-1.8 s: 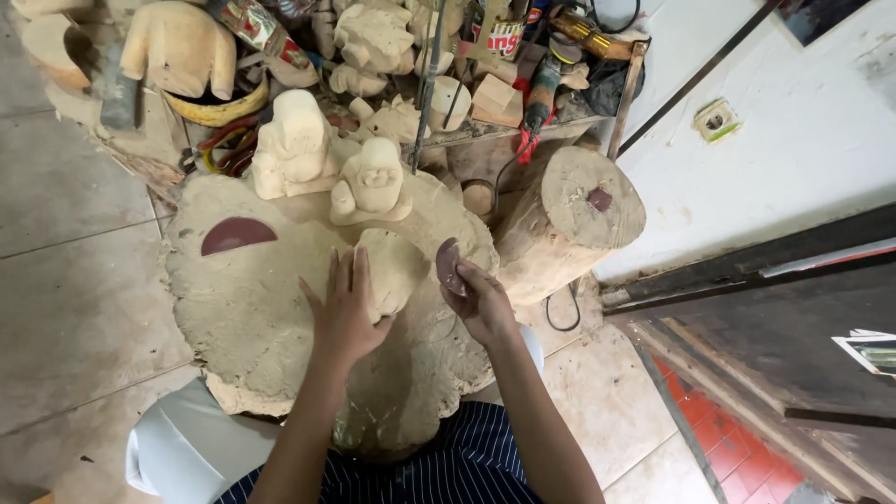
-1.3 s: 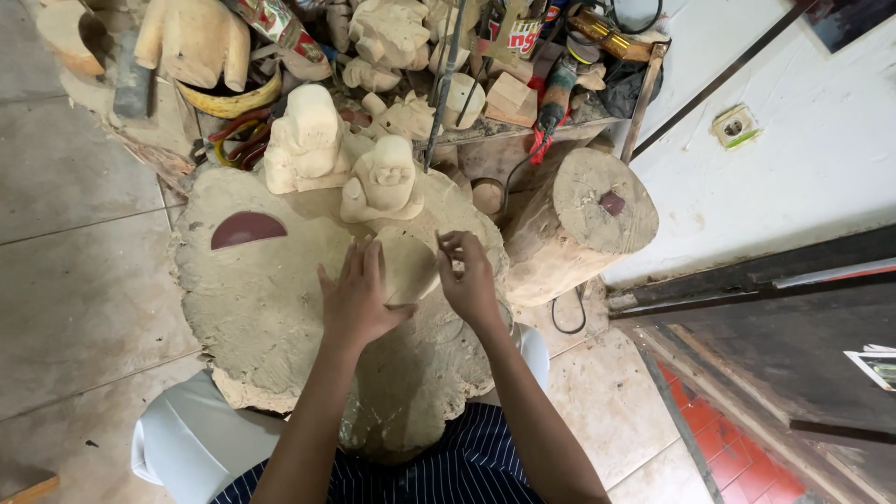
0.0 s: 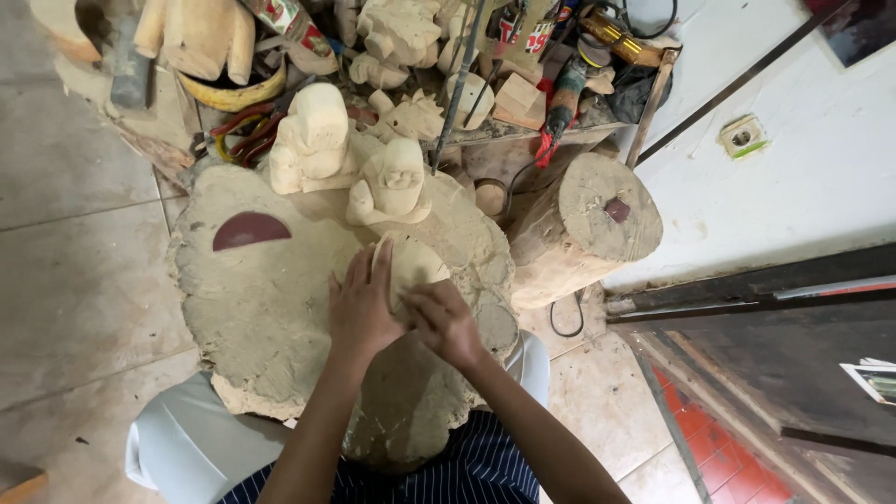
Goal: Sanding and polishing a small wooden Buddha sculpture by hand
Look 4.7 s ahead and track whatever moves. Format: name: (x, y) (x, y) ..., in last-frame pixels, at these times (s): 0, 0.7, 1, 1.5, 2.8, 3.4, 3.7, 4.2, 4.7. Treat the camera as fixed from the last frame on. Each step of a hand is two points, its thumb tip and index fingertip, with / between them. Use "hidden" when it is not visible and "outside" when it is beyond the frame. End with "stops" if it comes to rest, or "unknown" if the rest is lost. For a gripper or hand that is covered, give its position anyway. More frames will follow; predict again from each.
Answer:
folded maroon sandpaper piece: (410, 297) (398, 306) (402, 298) (412, 300) (422, 279) (426, 276) (436, 262) (434, 292) (444, 273)
left hand: (412, 318)/(388, 239) (397, 320)/(374, 242) (389, 316)/(371, 240) (393, 329)/(371, 246) (397, 323)/(376, 246) (399, 320)/(375, 242) (396, 320)/(373, 244) (399, 333)/(376, 254) (399, 325)/(373, 248)
right hand: (413, 298)/(412, 294) (407, 312)/(403, 301) (405, 306)/(400, 295) (410, 313)/(402, 304) (420, 285)/(419, 280) (421, 283)/(419, 279) (431, 271)/(433, 268) (437, 294)/(436, 293) (441, 275)/(439, 273)

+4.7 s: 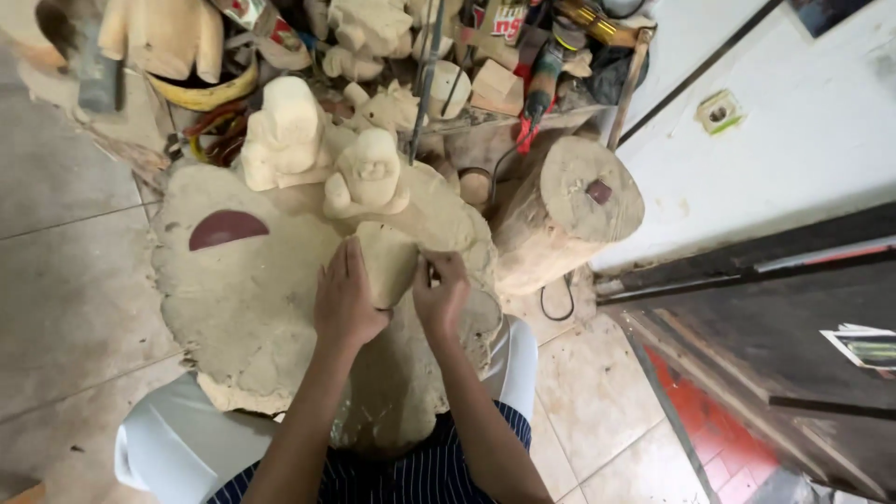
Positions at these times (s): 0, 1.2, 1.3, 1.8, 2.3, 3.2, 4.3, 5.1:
small wooden Buddha sculpture: (384, 263) (383, 266) (386, 266) (381, 265) (377, 266) (375, 288) (379, 274) (378, 275)
folded maroon sandpaper piece: (426, 263) (454, 269) (454, 270) (451, 286) (456, 286) (461, 288) (415, 263) (404, 271)
left hand: (385, 317)/(354, 242) (392, 310)/(353, 241) (392, 312)/(352, 242) (384, 309)/(356, 247) (375, 310)/(363, 274) (401, 231)/(390, 238) (355, 253)/(379, 245) (352, 253)/(373, 240)
right hand: (423, 265)/(421, 264) (466, 268)/(454, 256) (467, 269)/(452, 259) (459, 274)/(448, 268) (465, 275)/(469, 268) (471, 277)/(475, 272) (420, 268)/(422, 249) (408, 283)/(403, 263)

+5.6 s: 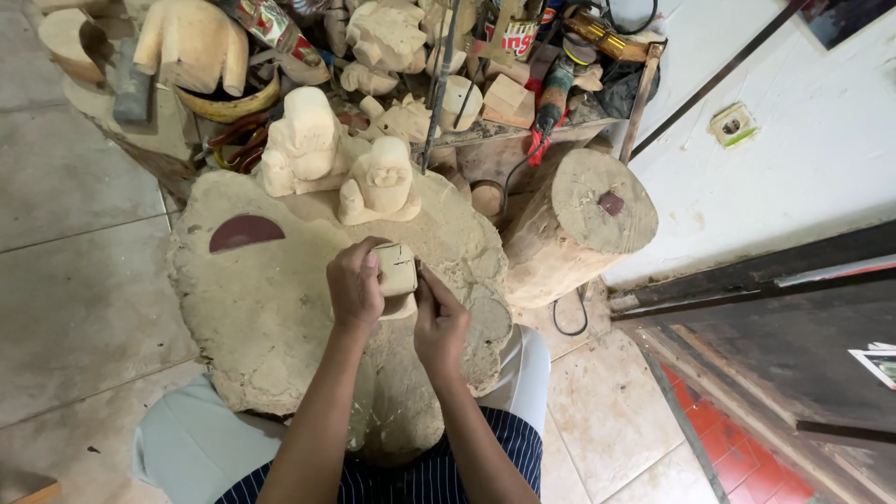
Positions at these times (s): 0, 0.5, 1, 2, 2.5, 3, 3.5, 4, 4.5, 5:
folded maroon sandpaper piece: (420, 274) (419, 269) (420, 269) (417, 259) (415, 259) (412, 257) (408, 253) (415, 253) (424, 269) (422, 255)
left hand: (371, 257)/(393, 246) (374, 261)/(394, 250) (372, 262)/(394, 251) (373, 256)/(393, 246) (375, 260)/(393, 250) (374, 260)/(393, 250) (373, 262)/(394, 252) (378, 264)/(397, 253) (382, 266)/(393, 254) (385, 268)/(395, 256)

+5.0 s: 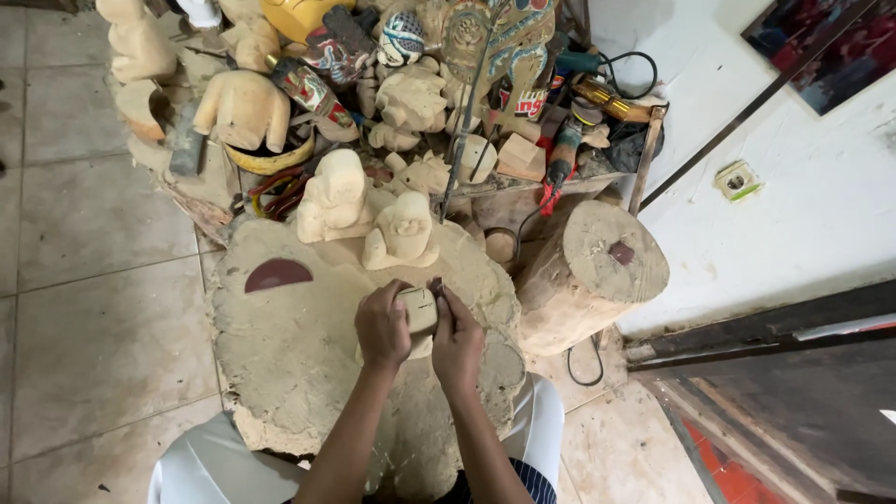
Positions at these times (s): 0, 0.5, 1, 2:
folded maroon sandpaper piece: (437, 290) (440, 300) (444, 319) (442, 310)
right hand: (441, 307)/(441, 287) (448, 316)/(443, 296) stops

